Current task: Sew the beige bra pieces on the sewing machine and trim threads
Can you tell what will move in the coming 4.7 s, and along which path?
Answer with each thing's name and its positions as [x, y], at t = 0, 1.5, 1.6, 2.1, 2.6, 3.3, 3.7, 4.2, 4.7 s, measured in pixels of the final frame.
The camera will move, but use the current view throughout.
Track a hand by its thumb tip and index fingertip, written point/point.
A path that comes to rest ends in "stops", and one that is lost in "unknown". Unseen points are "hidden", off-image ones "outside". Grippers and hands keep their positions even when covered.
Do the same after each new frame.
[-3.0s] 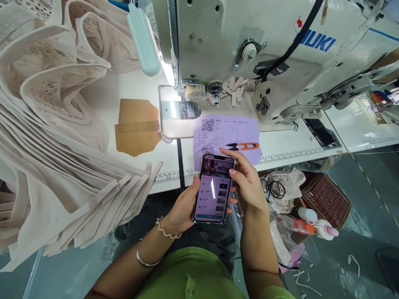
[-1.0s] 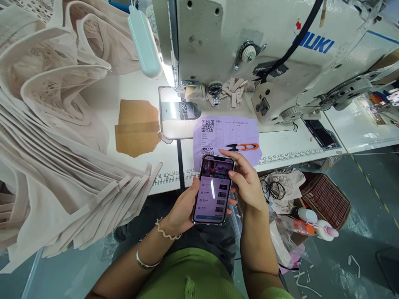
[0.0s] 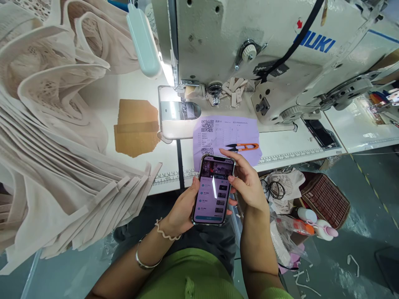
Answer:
black smartphone: [213, 190] [200, 181] [202, 181] [202, 179] stops
left hand: [199, 174]/[226, 181] [188, 186]/[203, 162] [190, 187]/[202, 163] [196, 191]/[199, 164] [196, 189]/[199, 164] stops
right hand: [227, 176]/[221, 152] [254, 201]/[234, 171] [251, 202]/[239, 173] [243, 183]/[238, 171] [243, 179]/[237, 170] [238, 174]/[237, 173] stops

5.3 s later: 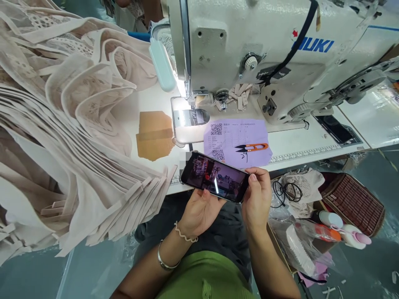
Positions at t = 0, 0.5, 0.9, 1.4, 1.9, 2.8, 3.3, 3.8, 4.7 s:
black smartphone: [215, 177] [216, 178] [217, 190] [222, 197] stops
left hand: [210, 185]/[213, 166] [210, 186]/[215, 166] [197, 186]/[224, 177] [203, 189]/[226, 180] [204, 188]/[225, 180] [205, 188]/[228, 182] [208, 187]/[226, 180] [205, 186]/[227, 181] [207, 188]/[225, 177]
right hand: [251, 174]/[247, 171] [253, 175]/[247, 173] [260, 195]/[248, 181] [260, 217]/[243, 177] [259, 223]/[238, 182] [258, 208]/[245, 170] [237, 223]/[224, 174] [243, 222]/[231, 181] [229, 230]/[219, 173]

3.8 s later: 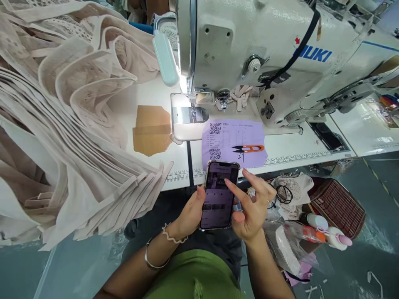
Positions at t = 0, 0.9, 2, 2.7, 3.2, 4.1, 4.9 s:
left hand: [202, 184]/[223, 180] [203, 185]/[221, 176] [196, 178]/[221, 180] [197, 178]/[222, 178] [196, 179]/[224, 179] [197, 179]/[224, 180] [199, 183]/[221, 182]
right hand: [238, 220]/[228, 180] [223, 227]/[216, 172] [222, 211]/[237, 185] [231, 246]/[217, 209] [244, 246]/[229, 207] [245, 241]/[229, 203] [243, 227]/[228, 183]

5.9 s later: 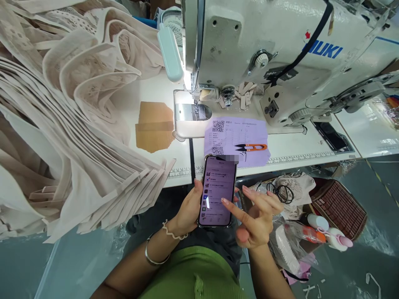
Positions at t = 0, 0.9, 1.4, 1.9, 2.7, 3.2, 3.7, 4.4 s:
right hand: [242, 238]/[224, 200] [240, 248]/[220, 209] [246, 224]/[229, 182] [247, 227]/[227, 187] [242, 237]/[222, 197] [247, 230]/[226, 186] [241, 248]/[219, 208] [255, 265]/[229, 223]

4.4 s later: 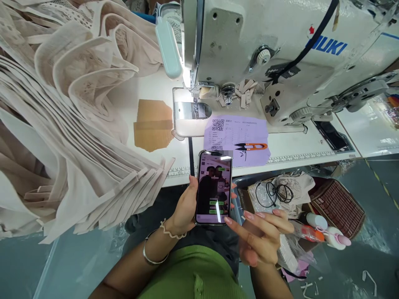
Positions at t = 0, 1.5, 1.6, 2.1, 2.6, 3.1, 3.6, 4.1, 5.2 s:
left hand: [195, 174]/[227, 181] [195, 175]/[227, 183] [196, 173]/[227, 185] [196, 174]/[228, 184] [198, 177]/[227, 180] [199, 176]/[224, 178] [200, 176]/[225, 178] [200, 175]/[221, 174] [201, 177]/[221, 174]
right hand: [255, 266]/[228, 223] [256, 256]/[232, 213] [253, 261]/[231, 218] [248, 266]/[222, 221] [247, 247]/[228, 204] [247, 240]/[230, 200] [246, 238]/[230, 198] [239, 241]/[223, 192] [238, 244]/[214, 210]

